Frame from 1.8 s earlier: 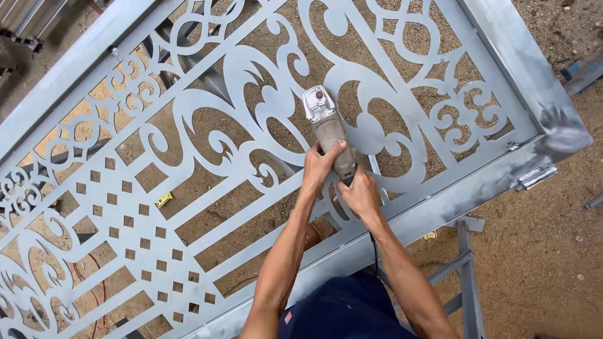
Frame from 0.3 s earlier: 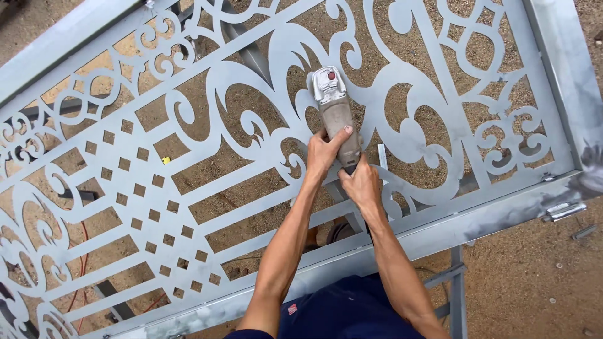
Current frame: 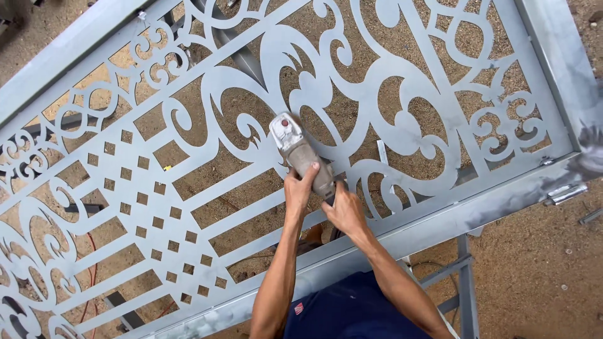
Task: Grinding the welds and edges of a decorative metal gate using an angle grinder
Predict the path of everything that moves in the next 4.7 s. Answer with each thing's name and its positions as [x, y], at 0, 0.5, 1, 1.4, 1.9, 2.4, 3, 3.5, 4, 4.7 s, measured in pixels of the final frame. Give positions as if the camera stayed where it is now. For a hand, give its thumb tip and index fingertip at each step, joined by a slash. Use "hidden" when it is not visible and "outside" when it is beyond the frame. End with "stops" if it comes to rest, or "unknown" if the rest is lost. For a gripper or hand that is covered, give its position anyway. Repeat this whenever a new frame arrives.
grey angle grinder: [301, 155] [308, 163] [365, 178] [330, 192] [265, 189] [249, 207] [280, 205] [285, 183] [200, 189] [219, 176]
left hand: [322, 162]/[312, 164] [325, 175]/[317, 174] [370, 202]/[358, 193] [337, 216]/[329, 208] [275, 206]/[273, 201] [261, 225]/[261, 218] [283, 226]/[279, 216] [286, 215]/[287, 208] [212, 193]/[218, 191] [228, 184]/[229, 183]
right hand: [328, 198]/[332, 187] [326, 210]/[335, 199] [358, 224]/[368, 218] [334, 235]/[343, 228] [289, 226]/[295, 219] [275, 244]/[280, 235] [293, 247]/[300, 236] [302, 226]/[311, 220] [240, 219]/[245, 208] [255, 210]/[258, 199]

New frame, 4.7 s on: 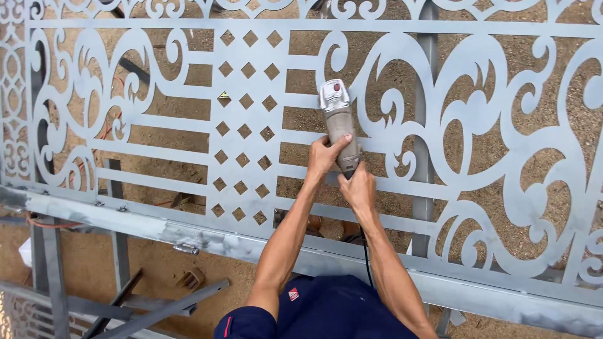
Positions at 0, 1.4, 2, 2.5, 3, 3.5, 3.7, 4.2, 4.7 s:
grey angle grinder: [340, 126] [242, 165] [234, 168] [285, 180] [253, 208] [261, 202] [257, 217] [261, 217] [255, 204]
left hand: [354, 139]/[342, 138] [238, 179]/[246, 177] [229, 181]/[237, 180] [271, 198]/[278, 194] [255, 217]/[260, 216] [256, 217]/[262, 215] [253, 226]/[260, 228] [253, 231]/[260, 230] [243, 221]/[253, 217]
right hand: [346, 177]/[353, 169] [262, 206]/[271, 200] [254, 209]/[264, 202] [296, 226]/[306, 220] [287, 243]/[295, 226] [295, 237]/[301, 225] [294, 245]/[299, 230] [295, 251]/[301, 237] [288, 240]/[295, 227]

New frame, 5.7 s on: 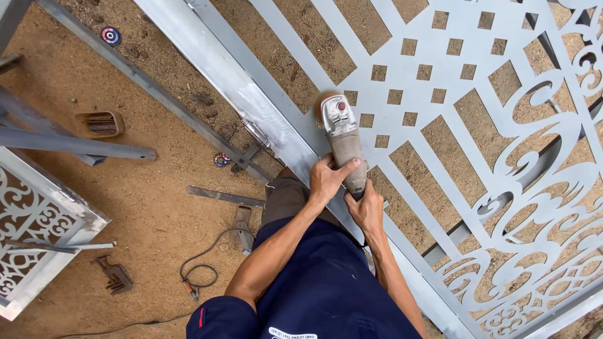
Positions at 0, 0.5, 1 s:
grey angle grinder: [345, 144] [316, 130] [315, 130]
left hand: [357, 162]/[342, 159] [331, 148]/[317, 150] [328, 144]/[318, 149]
right hand: [350, 195]/[361, 185] [333, 184]/[344, 171] [334, 179]/[345, 166]

